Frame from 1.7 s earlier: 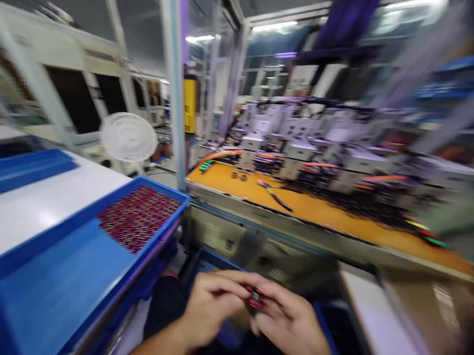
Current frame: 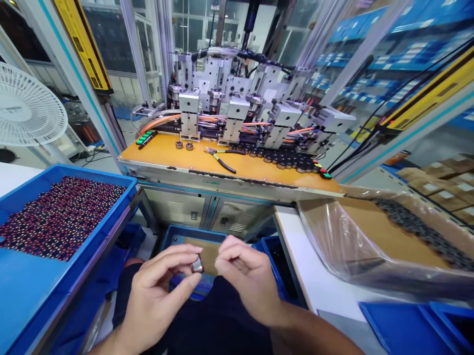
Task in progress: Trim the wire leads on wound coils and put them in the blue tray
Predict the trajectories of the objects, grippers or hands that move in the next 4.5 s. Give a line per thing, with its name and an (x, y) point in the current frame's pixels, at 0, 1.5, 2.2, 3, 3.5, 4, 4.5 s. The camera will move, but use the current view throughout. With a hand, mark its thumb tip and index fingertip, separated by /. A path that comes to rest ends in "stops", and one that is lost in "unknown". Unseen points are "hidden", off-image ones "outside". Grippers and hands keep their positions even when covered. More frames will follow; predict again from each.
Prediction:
red-wire wound coil: (197, 264) (158, 253) (174, 254) (172, 259) (172, 262) (173, 269) (169, 271)
green and black wire cutters: (220, 158) hidden (214, 291) (208, 284) (215, 293) (207, 298) (206, 298)
left hand: (196, 272)/(201, 261) (155, 263)/(158, 256) (171, 263)/(177, 257) (169, 269)/(175, 260) (166, 279)/(149, 268) (162, 283)/(151, 277) (161, 284)/(152, 278)

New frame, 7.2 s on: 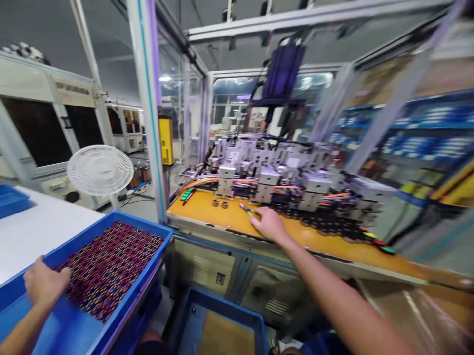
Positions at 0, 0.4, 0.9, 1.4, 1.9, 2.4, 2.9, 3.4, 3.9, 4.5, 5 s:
copper-wire wound coil: (216, 203) (216, 203) (197, 214) (235, 348) outside outside outside outside outside outside outside
left hand: (85, 249)/(70, 238) (213, 197)/(209, 195) (202, 210)/(193, 202) outside/(218, 313) outside/(225, 320) outside/(226, 319) outside/(232, 327) outside/(225, 320) outside outside outside
right hand: (250, 216)/(253, 214) (248, 216)/(252, 214) (249, 213)/(253, 211) outside/(256, 343) outside outside outside outside outside outside outside

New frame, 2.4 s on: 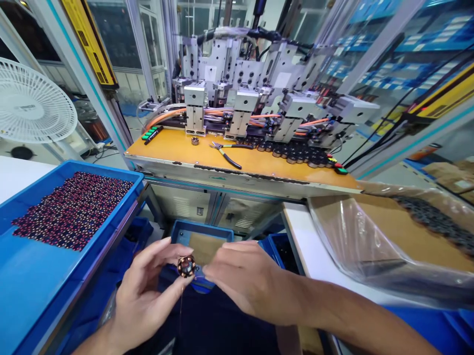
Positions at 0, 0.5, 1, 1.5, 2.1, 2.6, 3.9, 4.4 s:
copper-wire wound coil: (187, 267) (192, 266) (188, 271) (193, 271) (200, 284) (208, 301) (199, 295) (196, 303)
left hand: (182, 275)/(168, 239) (184, 279)/(173, 244) (184, 279)/(168, 240) (191, 287)/(193, 262) (198, 295)/(203, 273) (207, 314)/(217, 287) (196, 320)/(201, 276) (188, 339)/(203, 296)
right hand: (211, 273)/(207, 280) (203, 296)/(210, 270) (204, 276)/(213, 279) (207, 276)/(214, 278) (205, 283)/(215, 281) (197, 296)/(198, 283) (210, 288)/(220, 307) (231, 291)/(226, 284)

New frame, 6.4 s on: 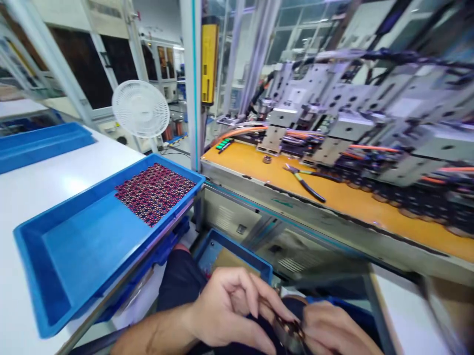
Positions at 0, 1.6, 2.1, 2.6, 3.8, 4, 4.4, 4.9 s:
copper-wire wound coil: (290, 333) (292, 324) (284, 296) (287, 305) (279, 286) (292, 285) (286, 283) (291, 291)
left hand: outside/(255, 318) (268, 343)/(260, 294) (279, 345)/(270, 294) (280, 315)/(283, 304) (270, 292)/(267, 278) (252, 250)/(254, 247) (286, 294)/(292, 276) (282, 299)/(294, 285)

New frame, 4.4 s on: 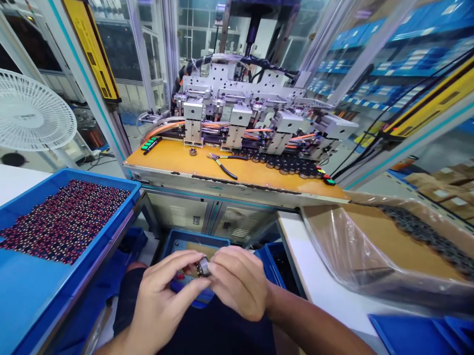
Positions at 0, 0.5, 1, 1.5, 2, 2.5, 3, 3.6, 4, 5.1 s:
copper-wire wound coil: (203, 266) (204, 272) (203, 276) (187, 266) (172, 259) (181, 255) (179, 257) (181, 268) stops
green and black wire cutters: (223, 164) (223, 164) (223, 164) (219, 160) (228, 172) (222, 300) (215, 298) (226, 302) (220, 304) (217, 302)
left hand: (205, 276)/(206, 258) (203, 283)/(207, 266) (197, 287)/(208, 275) (182, 277)/(192, 273) (169, 268)/(174, 263) (178, 267)/(184, 259) (175, 269)/(183, 261) (173, 283)/(158, 268) (170, 287)/(156, 273) (168, 286)/(161, 272)
right hand: (214, 278)/(207, 272) (215, 274)/(215, 279) (224, 285)/(215, 275) (216, 169)/(217, 160) (226, 183)/(226, 172) (230, 339)/(217, 279) (216, 329)/(196, 289) (232, 343)/(211, 281) (234, 353)/(200, 293) (219, 351)/(204, 324)

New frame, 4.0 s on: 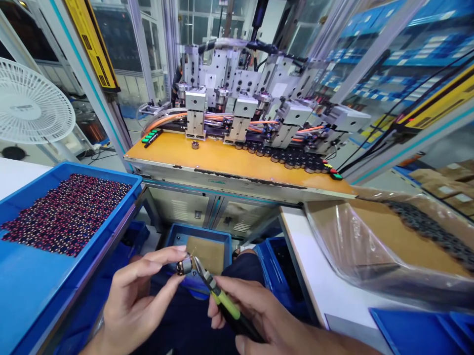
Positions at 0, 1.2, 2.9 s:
copper-wire wound coil: (184, 265) (182, 265) (2, 242)
left hand: (172, 281)/(158, 268) (171, 280)/(163, 267) (1, 237)/outside
right hand: (238, 346)/(203, 287) (223, 345)/(208, 318) unknown

